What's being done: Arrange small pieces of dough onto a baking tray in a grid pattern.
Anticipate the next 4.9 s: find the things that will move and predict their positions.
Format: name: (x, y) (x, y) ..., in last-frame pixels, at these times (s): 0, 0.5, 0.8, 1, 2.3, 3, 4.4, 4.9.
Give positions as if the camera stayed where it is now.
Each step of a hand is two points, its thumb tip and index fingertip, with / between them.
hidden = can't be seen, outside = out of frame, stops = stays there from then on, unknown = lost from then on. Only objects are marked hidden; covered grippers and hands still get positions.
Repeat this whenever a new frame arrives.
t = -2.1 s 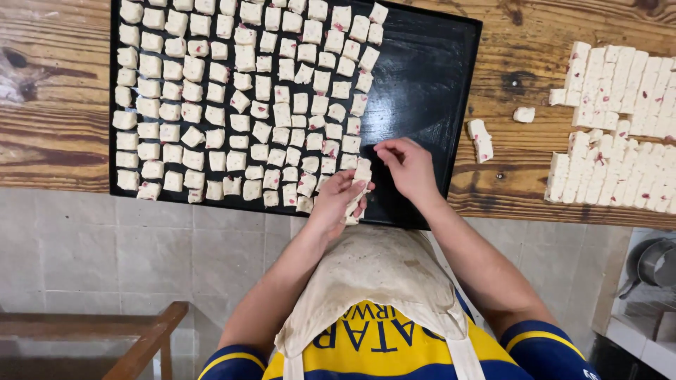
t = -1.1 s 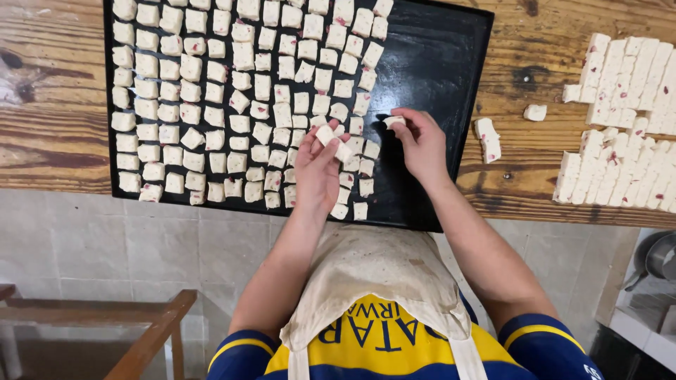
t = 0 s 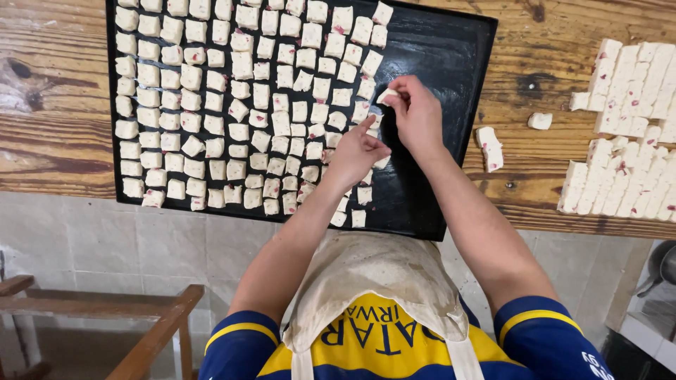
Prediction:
dough strip: (380, 159) (378, 119) hidden hidden hidden hidden hidden hidden
short pink-flecked dough strip: (490, 149) (490, 149) (490, 149) (490, 149) (384, 99) (377, 59) hidden hidden
dough strip: (571, 187) (571, 187) (571, 187) (571, 187) (571, 187) (571, 187) (567, 192) (386, 243)
left hand: (387, 152)/(370, 117) (364, 111)/(353, 95) (338, 117)/(339, 108) (321, 139)/(326, 129) (388, 114)/(381, 100) (385, 68)/(368, 44) (593, 213)/(584, 184) (398, 254)/(390, 239)
right hand: (383, 95)/(390, 86) (374, 121)/(376, 107) (394, 84)/(403, 72) (443, 108)/(469, 87) (389, 87)/(388, 78) (419, 21)/(419, 23) (598, 192)/(600, 180) (422, 218)/(423, 208)

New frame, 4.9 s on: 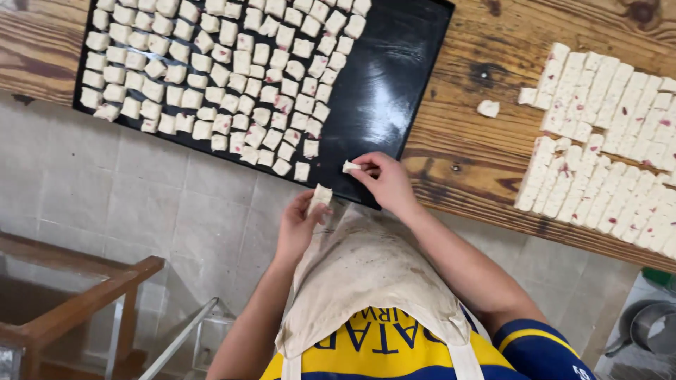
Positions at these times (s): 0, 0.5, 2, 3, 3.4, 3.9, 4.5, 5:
dough strip: (320, 201) (297, 198) hidden hidden hidden hidden hidden hidden
pink-flecked dough strip: (551, 74) (551, 74) (551, 74) (570, 87) (436, 136) (320, 157) (332, 113) hidden
left hand: (324, 204)/(320, 191) (303, 204)/(303, 190) (308, 141)/(312, 146) (564, 106)/(574, 77) (449, 136)/(449, 121) (315, 162)/(314, 149) (326, 112)/(321, 99) (330, 122)/(336, 110)
right hand: (352, 171)/(355, 161) (306, 179)/(305, 171) (499, 82)/(506, 63) (624, 62)/(607, 58) (497, 88)/(495, 75) (334, 98)/(343, 89) (331, 99)/(332, 83) (407, 54)/(416, 44)

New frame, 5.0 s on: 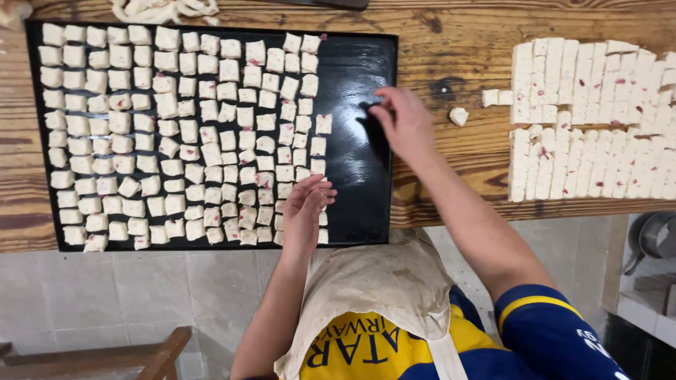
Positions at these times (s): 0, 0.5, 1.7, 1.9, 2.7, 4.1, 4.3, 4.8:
small dough cube: (490, 98) (493, 110) (319, 105) (319, 105) (324, 107) stops
long dough strip: (521, 83) (521, 83) (521, 83) (521, 83) (521, 83) (534, 86) (480, 105) (351, 182)
left hand: (318, 191)/(320, 176) (468, 135)/(467, 115) (293, 194)/(294, 182) (287, 181)/(290, 167) (298, 164)/(294, 153) (535, 113)/(533, 78) (490, 100)/(482, 91) (350, 175)/(346, 162)
right hand: (371, 107)/(376, 95) (496, 121)/(498, 107) (327, 106)/(323, 77) (313, 115)/(314, 95) (328, 75)/(330, 62) (563, 71)/(554, 58) (508, 80)/(497, 75) (326, 70)/(327, 53)

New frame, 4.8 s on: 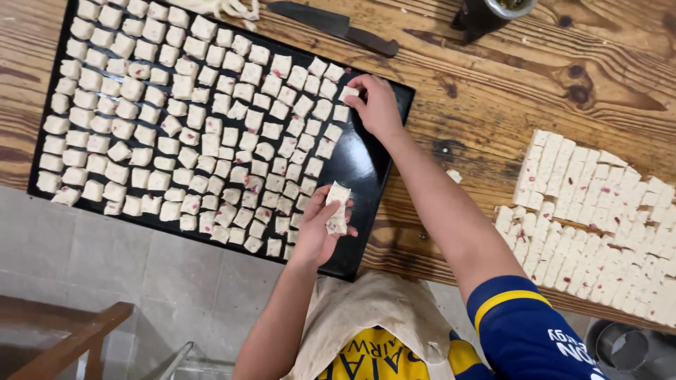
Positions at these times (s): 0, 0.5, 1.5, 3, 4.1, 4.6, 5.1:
long dough strip: (337, 209) (301, 209) (275, 266) hidden hidden hidden hidden
long dough strip: (503, 224) (503, 224) (503, 224) (521, 246) (307, 268) (302, 247) (299, 236)
left hand: (337, 203)/(337, 189) (311, 208)/(310, 191) (281, 270)/(277, 253) (501, 272)/(499, 256) (309, 264)/(311, 250) (306, 250)/(305, 234) (302, 233)/(303, 218)
right hand: (344, 99)/(349, 85) (347, 137)/(348, 125) (302, 257)/(304, 245) (530, 254)/(549, 230) (313, 230)/(316, 213) (308, 228)/(307, 218) (318, 190)/(321, 179)

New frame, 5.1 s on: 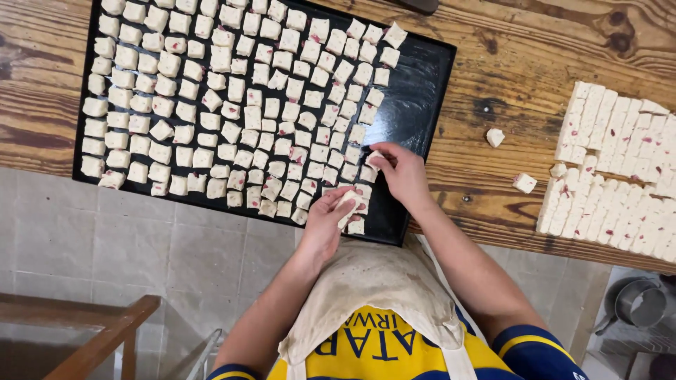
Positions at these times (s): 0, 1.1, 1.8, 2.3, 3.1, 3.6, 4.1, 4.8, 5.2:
rounded dough piece: (494, 137) (494, 137) (494, 137) (554, 155) (411, 86) (403, 87) stops
pink-flecked dough cube: (525, 183) (525, 183) (525, 183) (530, 183) (379, 167) (417, 74) (413, 64) stops
long dough strip: (349, 206) (364, 170) hidden hidden hidden hidden hidden hidden hidden
pink-flecked dough strip: (576, 109) (576, 109) (576, 109) (576, 109) (576, 109) (576, 109) (576, 109) (597, 80) (488, 125)
left hand: (355, 201)/(352, 188) (366, 174)/(356, 168) (392, 175)/(396, 164) (533, 197)/(536, 174) (382, 171)/(377, 158) (412, 92)/(409, 74) (415, 122)/(422, 103) (470, 180)/(474, 172) (478, 143)/(470, 110)
right hand: (368, 158)/(370, 147) (381, 124)/(383, 115) (468, 101)/(474, 89) (565, 146)/(571, 141) (419, 77)/(422, 67) (421, 72)/(423, 61) (474, 67)/(479, 59) (605, 66)/(616, 49) (511, 112)/(510, 92)

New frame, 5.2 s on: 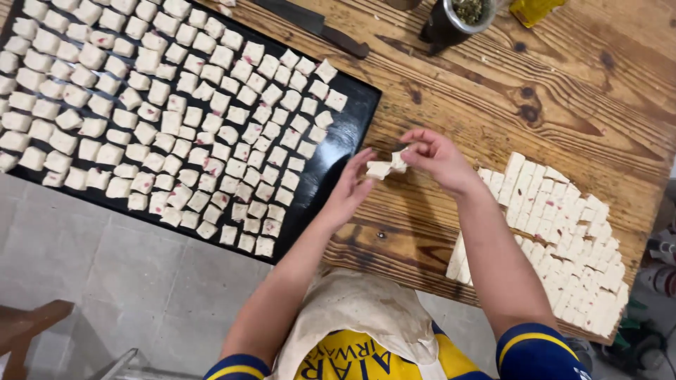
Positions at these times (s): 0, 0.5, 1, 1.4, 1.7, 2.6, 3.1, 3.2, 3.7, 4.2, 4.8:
pink-flecked dough strip: (387, 166) (316, 169) (263, 198) (263, 223) (235, 256) (252, 257) (270, 247) hidden hidden hidden hidden
short dough strip: (479, 190) (479, 190) (479, 190) (479, 190) (479, 190) (479, 190) (479, 190) (479, 190) (479, 190) (479, 190) (494, 200)
left hand: (372, 180)/(369, 149) (325, 171)/(320, 163) (266, 207)/(258, 193) (264, 226)/(254, 224) (241, 254)/(234, 249) (253, 259)/(256, 251) (262, 255)/(272, 231) (272, 253)/(274, 223) (262, 246)/(275, 233) (422, 247)/(428, 233) (485, 215)/(488, 201)
right hand: (402, 156)/(404, 138) (363, 107)/(368, 97) (305, 117)/(308, 120) (277, 220)/(281, 211) (291, 243)/(296, 232) (267, 252)/(269, 245) (267, 255)/(273, 243) (283, 239)/(289, 230) (294, 223)/(301, 209) (484, 204)/(496, 175) (494, 209)/(503, 196)

